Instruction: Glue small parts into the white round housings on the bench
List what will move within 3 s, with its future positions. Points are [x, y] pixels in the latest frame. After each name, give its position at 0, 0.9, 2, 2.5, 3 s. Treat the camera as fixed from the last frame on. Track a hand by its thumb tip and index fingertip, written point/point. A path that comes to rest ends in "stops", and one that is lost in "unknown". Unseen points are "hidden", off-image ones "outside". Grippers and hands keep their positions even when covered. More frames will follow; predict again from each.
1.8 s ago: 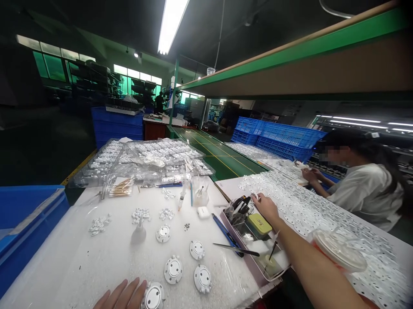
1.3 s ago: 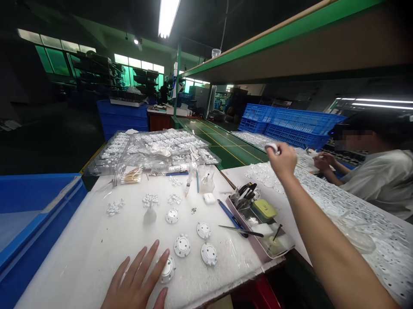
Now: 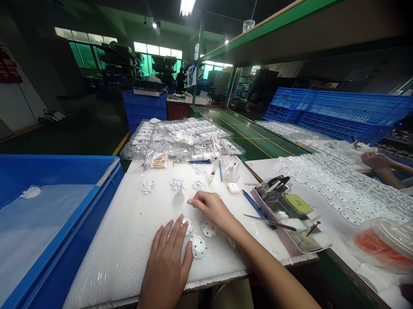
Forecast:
white round housing: hidden hidden hidden [310, 190] [320, 140]
right hand: [187, 200]/[194, 207] [247, 212]/[235, 198] [304, 185]/[314, 186] [299, 185]/[311, 187] [311, 139]/[321, 137]

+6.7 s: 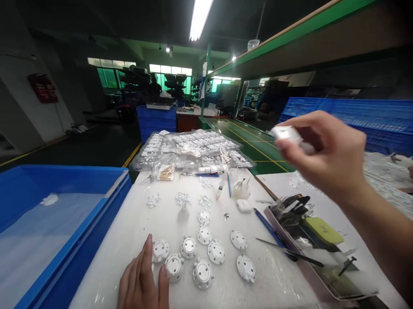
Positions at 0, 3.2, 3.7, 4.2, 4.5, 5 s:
white round housing: [288, 137] hidden hidden [156, 234] [156, 234] hidden
white round housing: hidden [293, 188] [317, 170] [302, 175] [131, 254] [90, 288]
right hand: [273, 140]/[280, 129] [285, 186]/[292, 186] [312, 166]/[320, 168] [242, 223]/[255, 169] [116, 292]/[128, 247] outside/[98, 269]

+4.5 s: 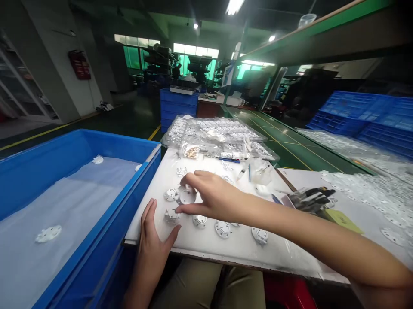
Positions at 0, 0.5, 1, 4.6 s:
white round housing: [187, 194] [147, 217] hidden hidden
left hand: [175, 223]/[155, 202] [151, 220]/[148, 208] [157, 222]/[156, 212] unknown
right hand: [180, 212]/[184, 190] [146, 229]/[150, 208] [137, 204]/[144, 191] unknown

